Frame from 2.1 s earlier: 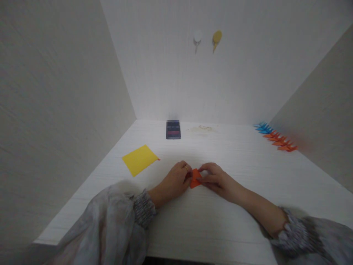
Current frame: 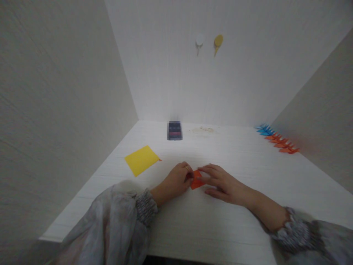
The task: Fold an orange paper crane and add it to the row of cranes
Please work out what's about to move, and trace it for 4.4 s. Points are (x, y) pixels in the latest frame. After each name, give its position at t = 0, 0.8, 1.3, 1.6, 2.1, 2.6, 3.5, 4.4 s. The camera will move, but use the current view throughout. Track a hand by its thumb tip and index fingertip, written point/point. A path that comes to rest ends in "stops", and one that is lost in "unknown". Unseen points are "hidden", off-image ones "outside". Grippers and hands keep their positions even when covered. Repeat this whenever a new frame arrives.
left hand: (191, 179)/(193, 179) (191, 179)/(193, 178) (197, 181)/(193, 175) (190, 180)/(192, 173) (192, 180)/(196, 180) (195, 189)/(205, 187) (196, 184)/(204, 184) (194, 190)/(202, 191)
right hand: (208, 193)/(197, 180) (210, 187)/(203, 186) (209, 188)/(204, 187) (209, 187)/(203, 186) (211, 191)/(205, 188) (213, 179)/(204, 175) (211, 181)/(204, 176) (211, 181)/(206, 181)

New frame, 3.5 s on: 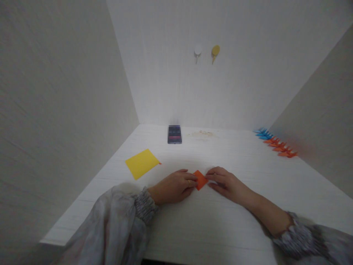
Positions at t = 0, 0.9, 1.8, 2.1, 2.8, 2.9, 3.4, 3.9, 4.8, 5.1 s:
left hand: (195, 188)/(203, 188) (193, 194)/(201, 194) (196, 196)/(198, 200) (196, 198)/(201, 201) (196, 201)/(199, 204) (196, 201)/(201, 205) (198, 198)/(204, 204) (198, 204)/(207, 201) (198, 201)/(203, 200) (198, 201)/(201, 202)
right hand: (210, 185)/(203, 180) (210, 185)/(205, 185) (204, 180)/(204, 182) (203, 180)/(203, 182) (203, 179)/(204, 182) (203, 178)/(204, 181) (203, 179)/(204, 181) (203, 178)/(204, 182) (207, 177)/(208, 181) (207, 175)/(208, 178)

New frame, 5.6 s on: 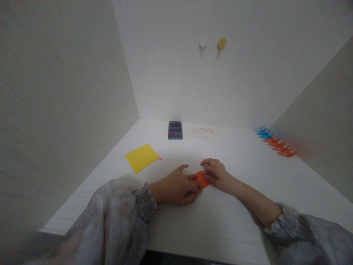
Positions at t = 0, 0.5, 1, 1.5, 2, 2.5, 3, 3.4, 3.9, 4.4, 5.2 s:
left hand: (198, 196)/(201, 196) (198, 197)/(201, 195) (197, 195)/(201, 195) (198, 197)/(201, 196) (197, 198)/(200, 195) (197, 199)/(201, 195) (197, 198)/(200, 196) (198, 199)/(201, 196) (195, 195)/(201, 195) (196, 183)/(200, 181) (204, 209)/(204, 188)
right hand: (205, 175)/(206, 177) (206, 175)/(205, 176) (201, 176)/(205, 173) (197, 177)/(203, 177) (201, 180)/(203, 176) (203, 177)/(204, 176) (205, 172)/(207, 173) (199, 179)/(205, 174) stops

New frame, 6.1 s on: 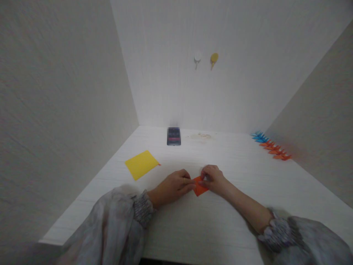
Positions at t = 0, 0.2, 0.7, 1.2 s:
left hand: (195, 187)/(199, 186) (193, 179)/(193, 176) (196, 183)/(194, 179) (194, 183)/(196, 181)

